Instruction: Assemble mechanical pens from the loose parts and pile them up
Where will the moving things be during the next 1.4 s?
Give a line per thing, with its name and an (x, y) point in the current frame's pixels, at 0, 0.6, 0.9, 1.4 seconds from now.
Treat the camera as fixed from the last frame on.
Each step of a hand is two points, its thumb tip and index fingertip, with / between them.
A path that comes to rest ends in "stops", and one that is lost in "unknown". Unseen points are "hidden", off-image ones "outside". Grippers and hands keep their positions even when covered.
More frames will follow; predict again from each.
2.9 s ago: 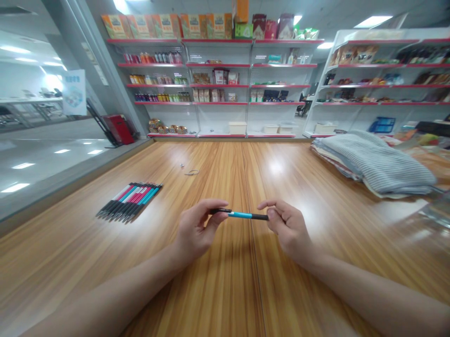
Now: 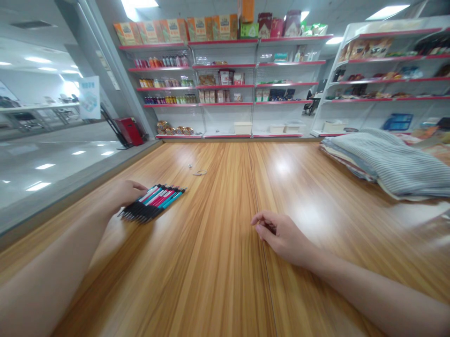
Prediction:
bunch of colored pens: hidden (167, 202) (172, 199) (177, 201)

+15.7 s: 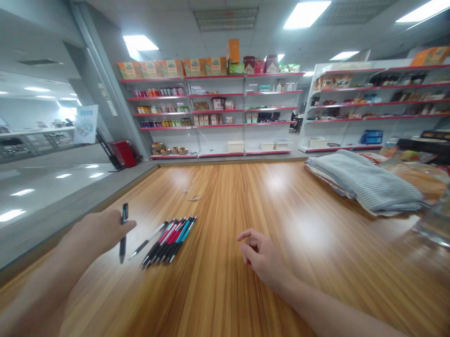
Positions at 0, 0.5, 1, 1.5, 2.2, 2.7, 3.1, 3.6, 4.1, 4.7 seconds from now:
turquoise pen with black grip: (124, 232) (205, 248) (241, 240) (249, 237) (245, 273) (221, 250) (233, 255) (233, 253) (235, 256) (238, 239)
left hand: (133, 221)/(117, 229) (210, 234)/(205, 241) (243, 246)/(247, 251) (253, 265)/(253, 247) (231, 238)/(237, 241) (228, 238)/(234, 224) (236, 259)/(244, 256) (236, 258)/(244, 255) (235, 259)/(243, 258) (225, 238)/(222, 229)
right hand: (242, 243)/(239, 241) (234, 252)/(230, 254) (242, 255)/(244, 267) (249, 251)/(246, 257) (249, 274)/(234, 269) (248, 262)/(247, 264) (253, 252)/(259, 270) (254, 251)/(259, 276) (253, 252)/(264, 275) (262, 240)/(264, 264)

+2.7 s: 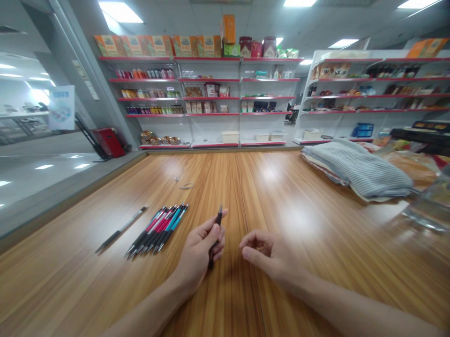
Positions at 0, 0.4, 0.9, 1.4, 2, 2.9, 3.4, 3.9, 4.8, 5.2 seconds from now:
turquoise pen with black grip: (214, 239) (227, 243) (228, 242) (230, 244) (234, 227) (227, 235) (232, 235) (229, 237) (255, 234) (252, 234)
left hand: (222, 226)/(229, 212) (231, 247)/(239, 244) (231, 246)/(239, 243) (230, 247)/(239, 246) (220, 227)/(216, 218) (229, 237)/(233, 230) (236, 246)/(243, 241) (235, 241)/(237, 247) (234, 243)/(226, 262) (229, 237)/(221, 259)
right hand: (243, 250)/(242, 252) (249, 240)/(255, 258) (250, 239)/(255, 264) (249, 240)/(260, 262) (258, 228)/(260, 251) (241, 262)/(243, 282) (240, 266)/(242, 285) (243, 251)/(246, 265) (259, 224)/(258, 239) (257, 228)/(258, 239)

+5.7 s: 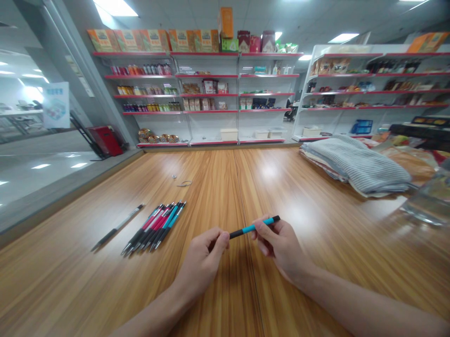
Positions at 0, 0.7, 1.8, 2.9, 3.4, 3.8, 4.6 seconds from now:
turquoise pen with black grip: (252, 227) (249, 226) (220, 226) (221, 229) stops
left hand: (230, 237)/(228, 252) (241, 252)/(239, 266) (232, 238)/(233, 235) (227, 233)/(231, 227) stops
right hand: (258, 222)/(258, 232) (247, 231)/(243, 233) (239, 250)/(248, 261) (240, 249)/(245, 257) (241, 246)/(246, 259) stops

